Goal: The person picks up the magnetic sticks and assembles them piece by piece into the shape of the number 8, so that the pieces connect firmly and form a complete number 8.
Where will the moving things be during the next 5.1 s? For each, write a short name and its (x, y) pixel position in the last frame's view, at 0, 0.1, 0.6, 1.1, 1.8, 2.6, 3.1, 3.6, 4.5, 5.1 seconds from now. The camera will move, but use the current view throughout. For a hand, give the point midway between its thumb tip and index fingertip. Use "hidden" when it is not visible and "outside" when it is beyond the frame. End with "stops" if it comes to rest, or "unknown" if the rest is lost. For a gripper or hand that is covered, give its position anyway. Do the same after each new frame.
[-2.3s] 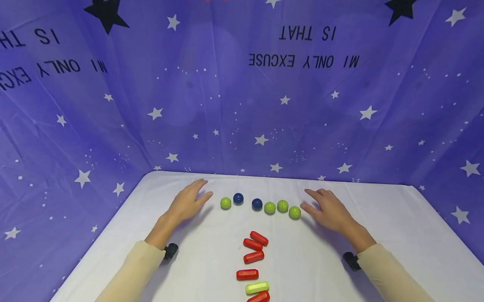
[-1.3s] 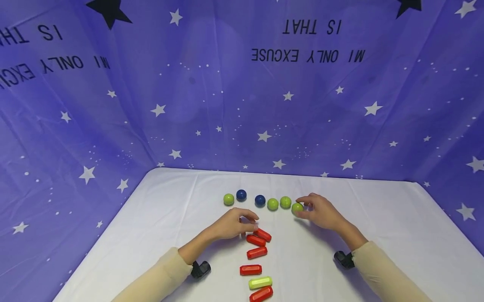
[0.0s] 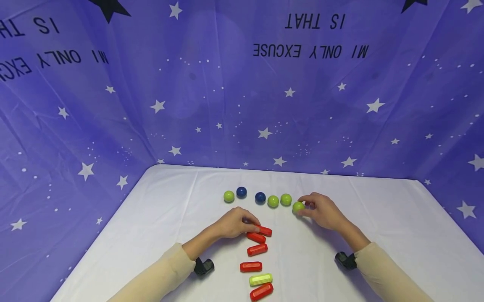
green magnetic ball: (299, 208) (297, 210) (288, 222) (282, 226) stops
left hand: (258, 230) (258, 230) (258, 229) (258, 227) (261, 225) (263, 224) (262, 224) (254, 214) (226, 190) (229, 194)
right hand: (297, 209) (296, 211) (287, 224) (281, 228) stops

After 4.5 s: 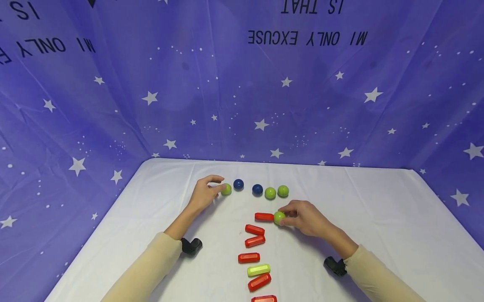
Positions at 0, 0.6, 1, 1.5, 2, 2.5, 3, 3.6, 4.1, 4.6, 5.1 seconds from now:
green magnetic ball: (226, 190) (226, 189) (226, 189) (226, 189) (228, 189) (236, 196) (244, 209) (249, 214) stops
left hand: (223, 183) (226, 187) (227, 189) (226, 188) (227, 188) (236, 196) (245, 209) (249, 214) (249, 215) (249, 216) (252, 221)

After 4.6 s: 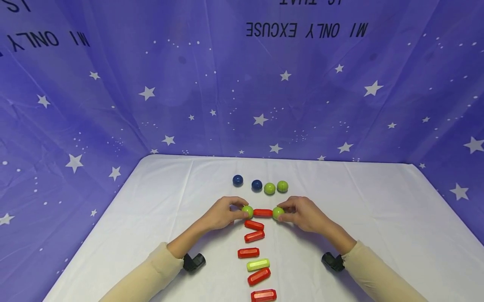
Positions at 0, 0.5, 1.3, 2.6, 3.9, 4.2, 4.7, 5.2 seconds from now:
red magnetic stick: (254, 226) (254, 226) (253, 225) (251, 226) (243, 226) (243, 226) (242, 225) (246, 224)
left hand: (248, 212) (251, 217) (251, 228) (249, 229) (242, 227) (242, 224) (240, 222) (243, 223)

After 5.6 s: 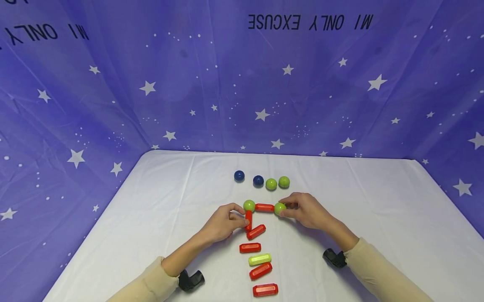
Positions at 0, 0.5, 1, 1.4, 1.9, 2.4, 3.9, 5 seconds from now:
dark blue magnetic ball: (239, 176) (239, 176) (239, 176) (239, 176) (240, 177) (240, 177) (240, 224) (244, 234)
left hand: (246, 220) (244, 217) (232, 193) (234, 177) (239, 176) (238, 177) (239, 227) (243, 238)

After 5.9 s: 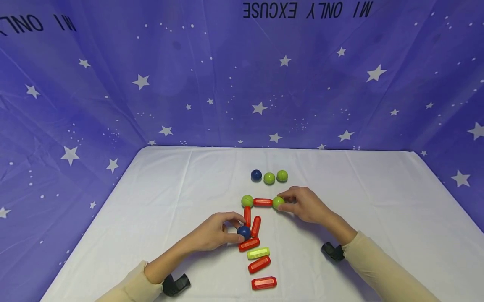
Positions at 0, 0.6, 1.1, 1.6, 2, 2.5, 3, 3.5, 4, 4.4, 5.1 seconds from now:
left hand: (244, 234) (251, 223) (252, 222) (252, 225) (251, 226) (247, 234) stops
right hand: (277, 205) (277, 205) (276, 204) (277, 205) (277, 204) (277, 204) (277, 204) (277, 203) (267, 215) (256, 230) (258, 227)

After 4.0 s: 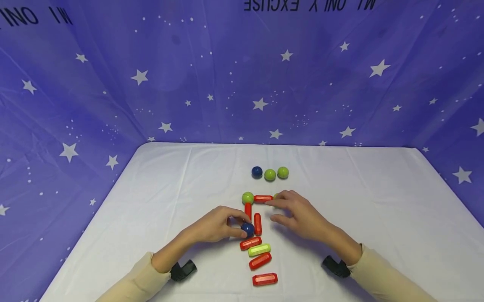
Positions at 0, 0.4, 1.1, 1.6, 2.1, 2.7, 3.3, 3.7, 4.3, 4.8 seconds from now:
red magnetic stick: (258, 224) (258, 224) (258, 225) (263, 231) stops
right hand: (268, 213) (257, 227) (258, 225) (264, 232) (261, 231) (266, 235) (267, 231) (264, 233) (262, 233) (266, 227)

